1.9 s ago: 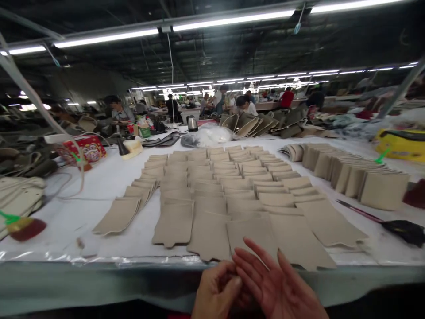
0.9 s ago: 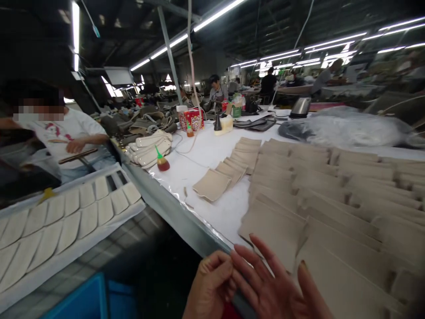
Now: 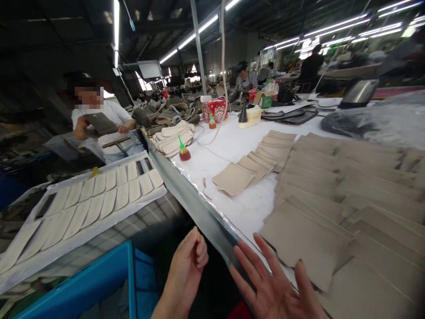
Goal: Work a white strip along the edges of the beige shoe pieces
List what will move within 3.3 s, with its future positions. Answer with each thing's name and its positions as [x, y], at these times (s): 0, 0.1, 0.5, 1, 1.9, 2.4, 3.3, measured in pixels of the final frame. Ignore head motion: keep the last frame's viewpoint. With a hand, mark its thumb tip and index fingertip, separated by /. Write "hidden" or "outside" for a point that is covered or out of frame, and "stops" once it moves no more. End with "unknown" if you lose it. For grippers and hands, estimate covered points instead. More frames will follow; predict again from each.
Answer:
left hand: [199, 228]/[197, 248] [202, 227]/[201, 251] [236, 257]/[234, 278] [238, 259]/[235, 280] [231, 251]/[220, 272] [222, 256]/[218, 249] [226, 265]/[222, 282]
right hand: [300, 256]/[256, 238] [301, 256]/[258, 238] [300, 259]/[258, 241] [309, 263]/[262, 242] [301, 278]/[260, 250] [293, 279]/[258, 253] [257, 274]/[242, 260]

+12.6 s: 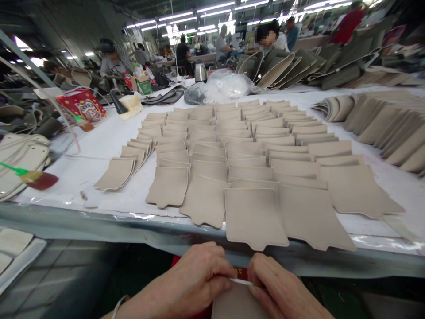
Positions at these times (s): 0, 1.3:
beige shoe piece with tab: [238, 301] [262, 315]
left hand: [230, 284]/[239, 297] [243, 287]/[246, 302]
right hand: [258, 283]/[255, 297] [286, 305]/[270, 289]

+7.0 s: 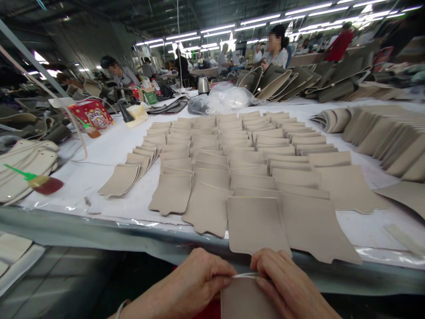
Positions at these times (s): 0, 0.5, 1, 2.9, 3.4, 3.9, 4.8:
beige shoe piece with tab: [244, 300] [250, 312] [268, 317] [402, 270] [405, 240] [284, 302] outside
left hand: [228, 283]/[228, 304] [244, 297]/[246, 310] [262, 300]/[261, 313] unknown
right hand: [263, 270]/[259, 284] [266, 282]/[265, 303] [279, 295]/[274, 303] outside/[421, 267] outside/[417, 235] [304, 315]/[286, 288] [264, 308]/outside

